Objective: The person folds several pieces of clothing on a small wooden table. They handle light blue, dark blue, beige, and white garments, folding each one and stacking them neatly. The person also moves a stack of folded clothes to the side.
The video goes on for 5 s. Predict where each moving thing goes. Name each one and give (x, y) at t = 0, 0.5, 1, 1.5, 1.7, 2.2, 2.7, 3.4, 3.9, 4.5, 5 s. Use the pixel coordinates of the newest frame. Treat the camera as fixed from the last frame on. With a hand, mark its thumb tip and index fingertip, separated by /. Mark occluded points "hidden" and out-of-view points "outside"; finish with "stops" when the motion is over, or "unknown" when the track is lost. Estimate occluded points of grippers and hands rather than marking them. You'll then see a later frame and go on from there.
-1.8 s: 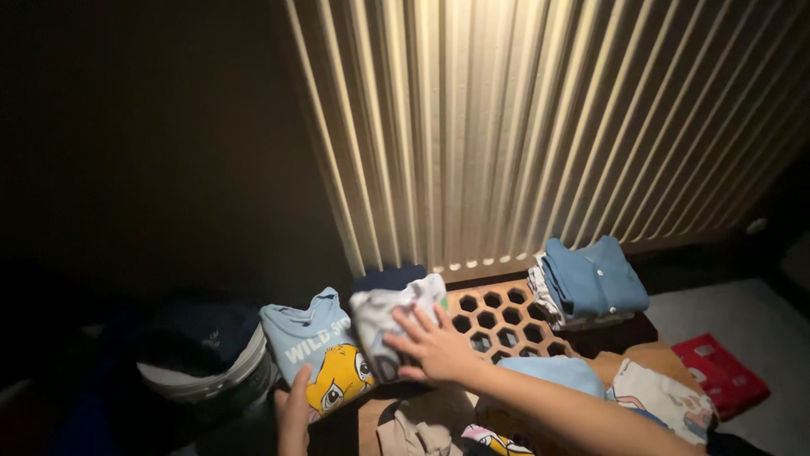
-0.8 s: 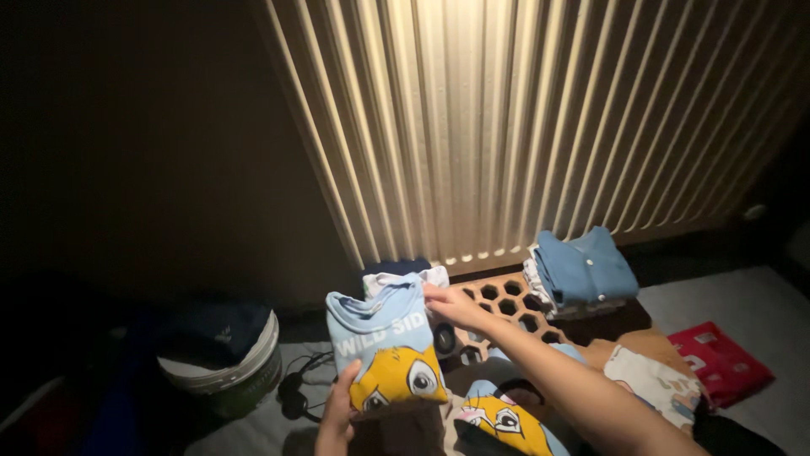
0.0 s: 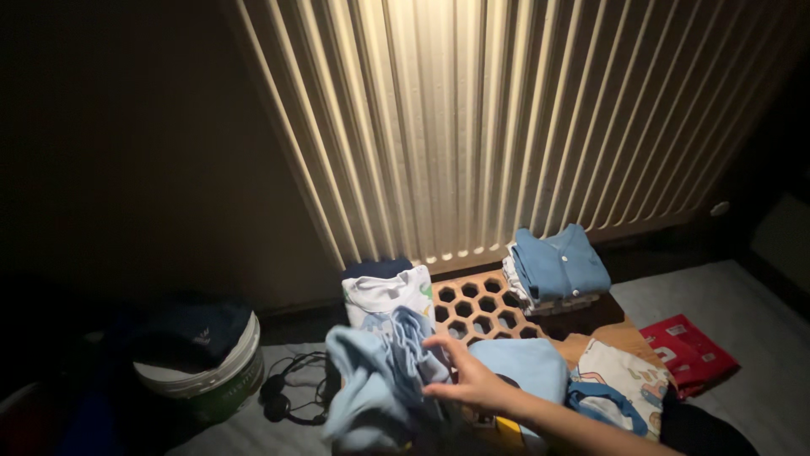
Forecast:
light blue WILD SIDE sweatshirt: (383, 384) (397, 396) (415, 401) (410, 408) (390, 403) (390, 396) (416, 410) (369, 409) stops
light blue lion-print pants: (521, 380) (521, 380) (521, 380) (521, 380) (492, 375) (527, 351) (567, 316) (571, 323) (492, 349) (521, 334) (546, 323)
left hand: (377, 373)/(374, 351) (331, 396)/(338, 364) (403, 430)/(380, 383) (447, 450)/(447, 391) (408, 426)/(406, 383) (446, 421)/(429, 377) (405, 395)/(384, 375) (470, 404)/(465, 370) (457, 394)/(453, 377) (517, 404)/(480, 358) (517, 412)/(494, 351)
right hand: (431, 392)/(427, 343) (468, 387)/(450, 349) (492, 358)/(479, 328) (556, 400)/(572, 419) (532, 384)/(538, 395) (571, 370)/(567, 343) (623, 341)/(620, 309) (614, 346)/(613, 321) (543, 385)/(537, 340) (563, 368)/(560, 308) (594, 349)/(609, 297)

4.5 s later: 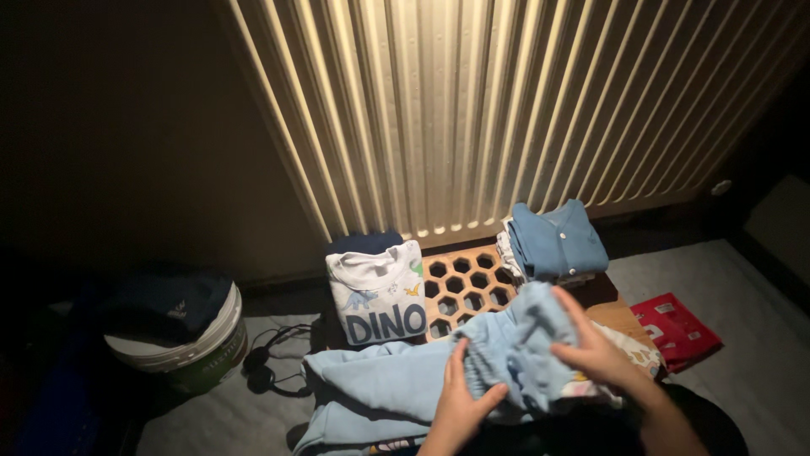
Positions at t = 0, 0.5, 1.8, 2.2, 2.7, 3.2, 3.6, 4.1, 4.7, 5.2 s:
light blue WILD SIDE sweatshirt: (380, 396) (380, 396) (380, 396) (380, 396) (380, 396) (380, 396) (380, 396) (409, 385) (388, 388) (346, 400)
light blue lion-print pants: (525, 355) (551, 344) (448, 369) (459, 375) (459, 379) (466, 379) (471, 374) (526, 359) (466, 369) (399, 386)
left hand: (503, 389)/(465, 341) (503, 398)/(481, 336) (420, 389)/(389, 348) (427, 398)/(426, 361) (422, 401)/(427, 368) (434, 398)/(436, 365) (439, 395)/(437, 363) (493, 385)/(481, 343) (438, 363)/(424, 335) (350, 382)/(368, 369)
right hand: (550, 352)/(550, 290) (583, 333)/(601, 279) (490, 385)/(491, 341) (525, 379)/(513, 367) (505, 394)/(503, 383) (509, 357)/(494, 345) (504, 364)/(500, 346) (551, 358)/(556, 317) (512, 370)/(506, 316) (419, 398)/(402, 360)

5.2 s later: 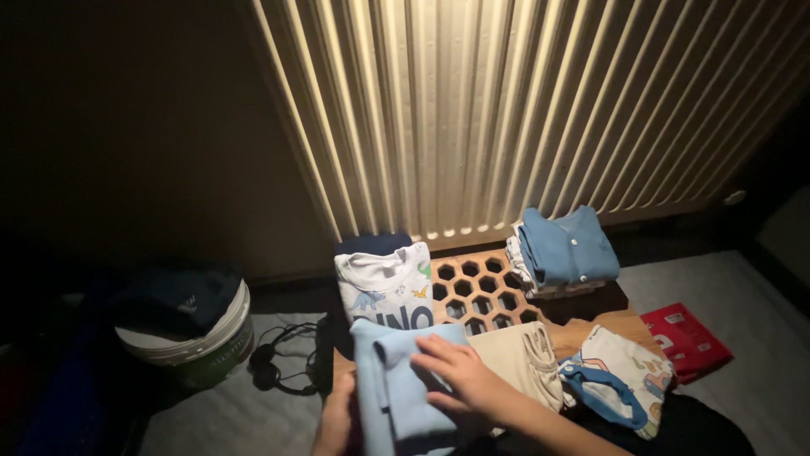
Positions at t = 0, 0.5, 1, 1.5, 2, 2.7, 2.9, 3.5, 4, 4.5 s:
light blue WILD SIDE sweatshirt: (370, 393) (353, 390) (366, 395) (435, 356) (508, 353) (385, 278) (381, 280) (377, 260) (380, 273) (380, 275)
light blue lion-print pants: (415, 384) (399, 387) (408, 384) (467, 310) (506, 293) hidden hidden hidden hidden hidden
left hand: (360, 380)/(377, 368) (345, 393)/(360, 395) (360, 407)/(379, 392) (495, 377)/(487, 346) (463, 371)/(426, 329) (345, 264)/(342, 272) (336, 264)/(322, 265) (382, 264)/(367, 231) (365, 259)/(351, 241) (367, 261)/(350, 238)
right hand: (431, 398)/(414, 359) (384, 411)/(371, 377) (418, 406)/(404, 375) (491, 388)/(515, 323) (552, 328)/(564, 297) (409, 239)/(408, 233) (407, 246)/(405, 243) (384, 253)/(391, 218) (376, 257)/(379, 234) (383, 252)/(386, 226)

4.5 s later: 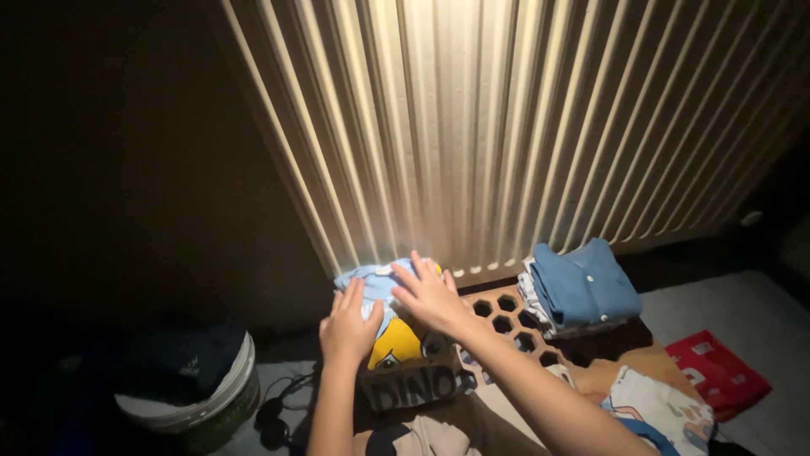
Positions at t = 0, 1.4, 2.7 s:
light blue WILD SIDE sweatshirt: (392, 317) (394, 298) (394, 298)
beige pants: (462, 428) (481, 429) (627, 384)
left hand: (379, 303)/(360, 279) outside/(378, 449) outside
right hand: (395, 293)/(396, 265) (569, 413)/(561, 381) (620, 402)/(621, 364)

